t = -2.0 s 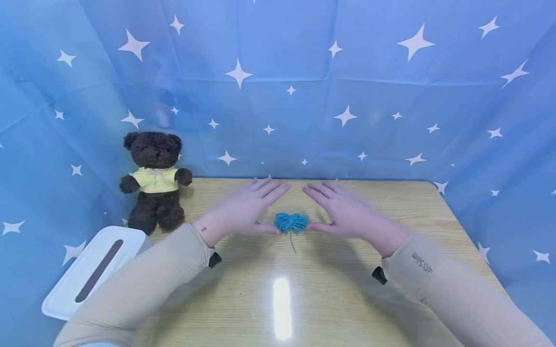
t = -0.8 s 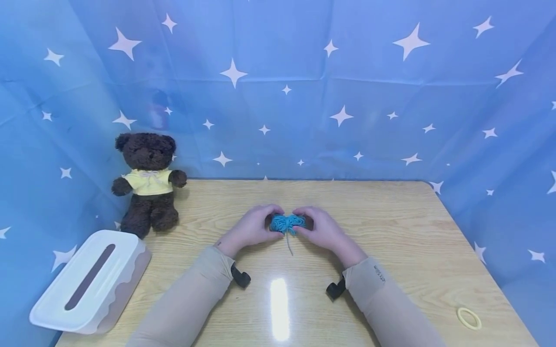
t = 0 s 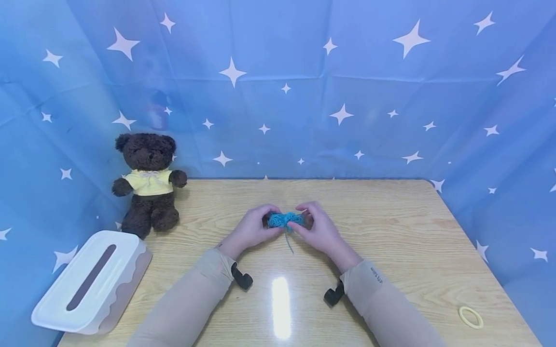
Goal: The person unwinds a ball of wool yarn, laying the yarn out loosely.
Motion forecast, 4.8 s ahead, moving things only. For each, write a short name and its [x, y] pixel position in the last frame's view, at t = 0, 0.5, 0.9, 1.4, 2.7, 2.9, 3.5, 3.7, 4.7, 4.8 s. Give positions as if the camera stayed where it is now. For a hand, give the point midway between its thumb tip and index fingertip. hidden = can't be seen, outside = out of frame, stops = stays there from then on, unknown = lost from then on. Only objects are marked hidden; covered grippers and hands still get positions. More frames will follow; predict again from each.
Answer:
turquoise ball of yarn: [286, 220] [284, 213] [283, 210] [282, 207] [282, 208] [280, 209] [270, 217] [268, 216] [266, 211] [268, 211]
left hand: [289, 222] [288, 218] [286, 215] [288, 211] [286, 214] [284, 215] [284, 207] [289, 215] [283, 210] [283, 209]
right hand: [300, 218] [295, 230] [292, 228] [290, 227] [290, 227] [292, 228] [299, 223] [302, 220] [318, 211] [320, 209]

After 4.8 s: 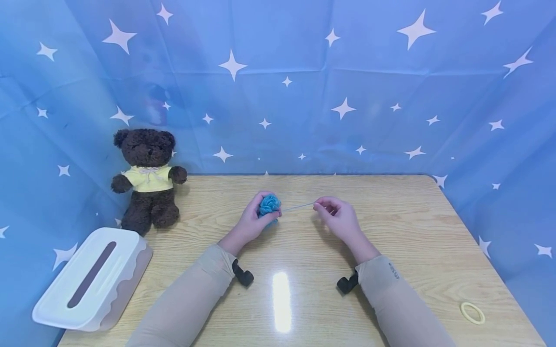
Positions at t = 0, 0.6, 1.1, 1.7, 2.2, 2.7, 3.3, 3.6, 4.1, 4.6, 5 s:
right hand: [321, 205] [333, 201] [344, 198] [353, 196] [362, 197] [367, 198] [371, 200] [366, 203] [308, 206] [292, 219] [303, 214]

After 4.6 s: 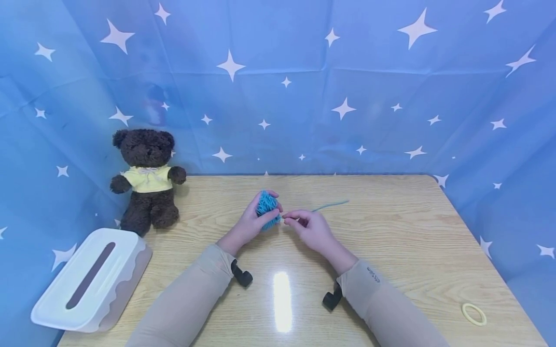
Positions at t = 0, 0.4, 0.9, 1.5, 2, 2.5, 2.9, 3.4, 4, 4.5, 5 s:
right hand: [291, 219] [303, 215] [315, 207] [325, 202] [334, 198] [345, 194] [361, 188] [373, 190] [364, 200] [304, 205] [298, 212]

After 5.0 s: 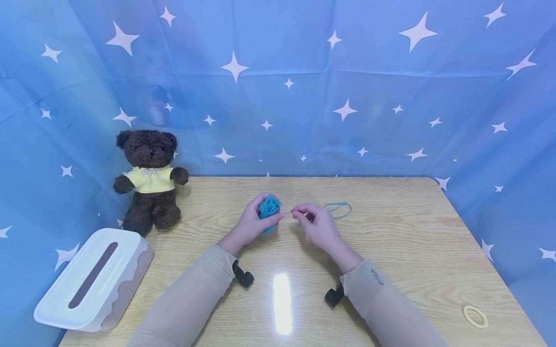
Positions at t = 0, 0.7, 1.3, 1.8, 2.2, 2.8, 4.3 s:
left hand: [287, 208] [284, 209] [282, 204] [280, 202] [284, 204] [284, 205] [277, 199]
right hand: [299, 213] [324, 198] [357, 188] [370, 196] [335, 195] [291, 218] [371, 199]

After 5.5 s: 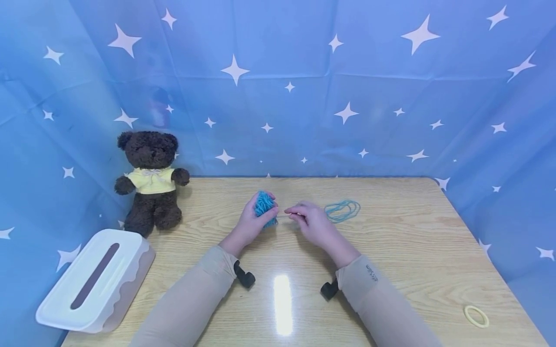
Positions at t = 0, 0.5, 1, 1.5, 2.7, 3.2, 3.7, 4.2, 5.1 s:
right hand: [294, 214] [324, 201] [360, 195] [368, 200] [301, 213] [315, 203] [335, 196] [359, 193] [299, 208]

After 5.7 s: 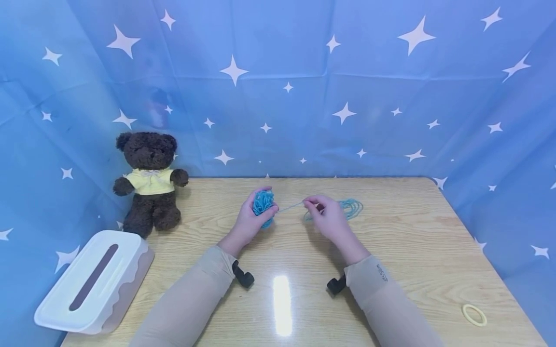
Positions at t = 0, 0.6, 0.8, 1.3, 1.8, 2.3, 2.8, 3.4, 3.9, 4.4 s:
right hand: [310, 203] [349, 191] [361, 194] [342, 193] [291, 215] [322, 199] [358, 194] [349, 192] [291, 212] [309, 204]

